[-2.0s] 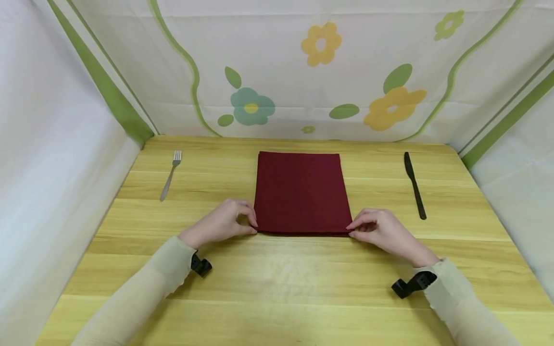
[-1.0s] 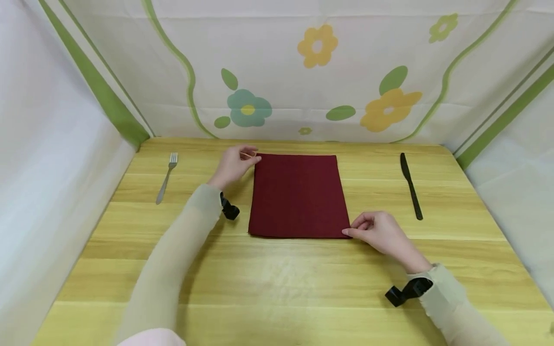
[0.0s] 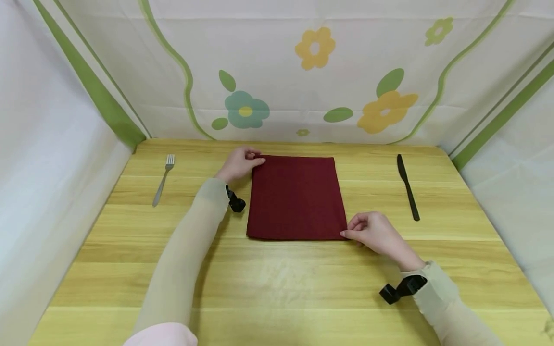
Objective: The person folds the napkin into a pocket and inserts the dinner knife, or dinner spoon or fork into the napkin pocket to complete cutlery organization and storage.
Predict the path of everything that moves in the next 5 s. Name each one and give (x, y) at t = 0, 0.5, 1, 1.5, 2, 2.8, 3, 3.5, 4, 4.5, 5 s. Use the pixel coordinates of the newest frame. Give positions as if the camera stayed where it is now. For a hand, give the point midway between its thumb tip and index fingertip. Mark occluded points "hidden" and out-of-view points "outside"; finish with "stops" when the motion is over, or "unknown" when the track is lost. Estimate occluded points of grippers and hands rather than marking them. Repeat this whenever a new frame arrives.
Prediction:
left hand: (260, 156) (251, 161) (241, 180) (240, 200) (245, 216) (250, 221) (251, 222) (251, 223) (253, 228) (258, 224) (318, 221)
right hand: (347, 235) (356, 219) (358, 188) (344, 163) (337, 151) (334, 225) (334, 231) (339, 231) (342, 230) (344, 226) (348, 225)

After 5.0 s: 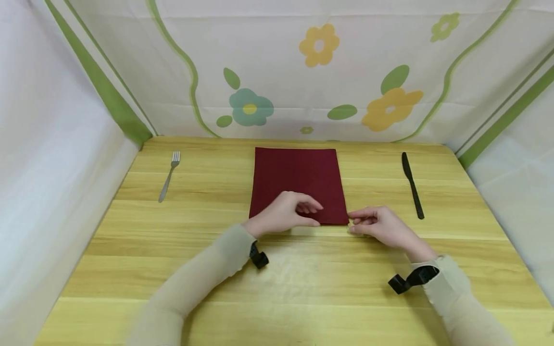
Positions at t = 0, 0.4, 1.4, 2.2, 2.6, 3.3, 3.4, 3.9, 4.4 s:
left hand: (321, 218) (344, 222) (332, 199) (283, 157) (268, 149) (256, 147) (255, 148) (245, 172) (249, 211)
right hand: (352, 223) (351, 222) (347, 216) (344, 219) (343, 219) (343, 219) (343, 218) (352, 164) (340, 146)

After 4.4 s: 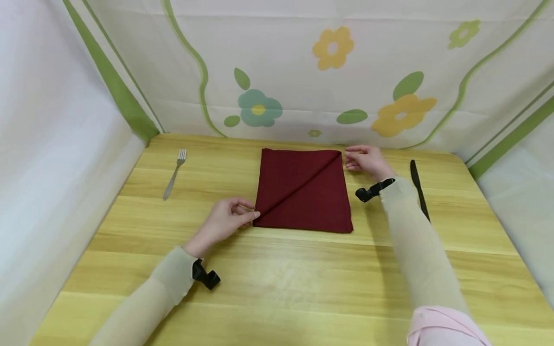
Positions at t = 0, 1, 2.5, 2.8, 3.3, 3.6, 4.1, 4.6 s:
left hand: (254, 213) (250, 225) (265, 226) (279, 224) (276, 217) (270, 173) (262, 147) (263, 153)
right hand: (348, 150) (338, 154) (322, 173) (298, 196) (314, 185) (317, 191) (261, 226) (252, 227)

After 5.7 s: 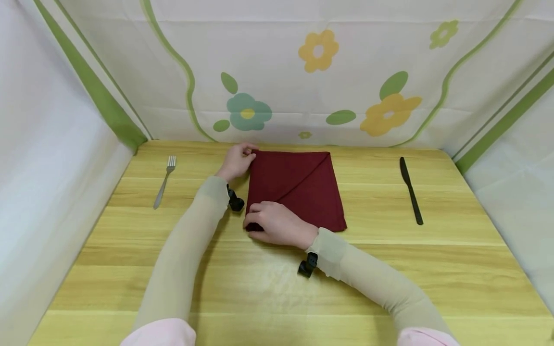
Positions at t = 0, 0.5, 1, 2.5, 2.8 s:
dark red cloth napkin: (293, 189) (294, 188) (294, 188) (294, 181) (293, 178)
left hand: (256, 150) (255, 149) (256, 154) (252, 136) (251, 131)
right hand: (245, 231) (248, 230) (251, 231) (281, 212) (278, 215)

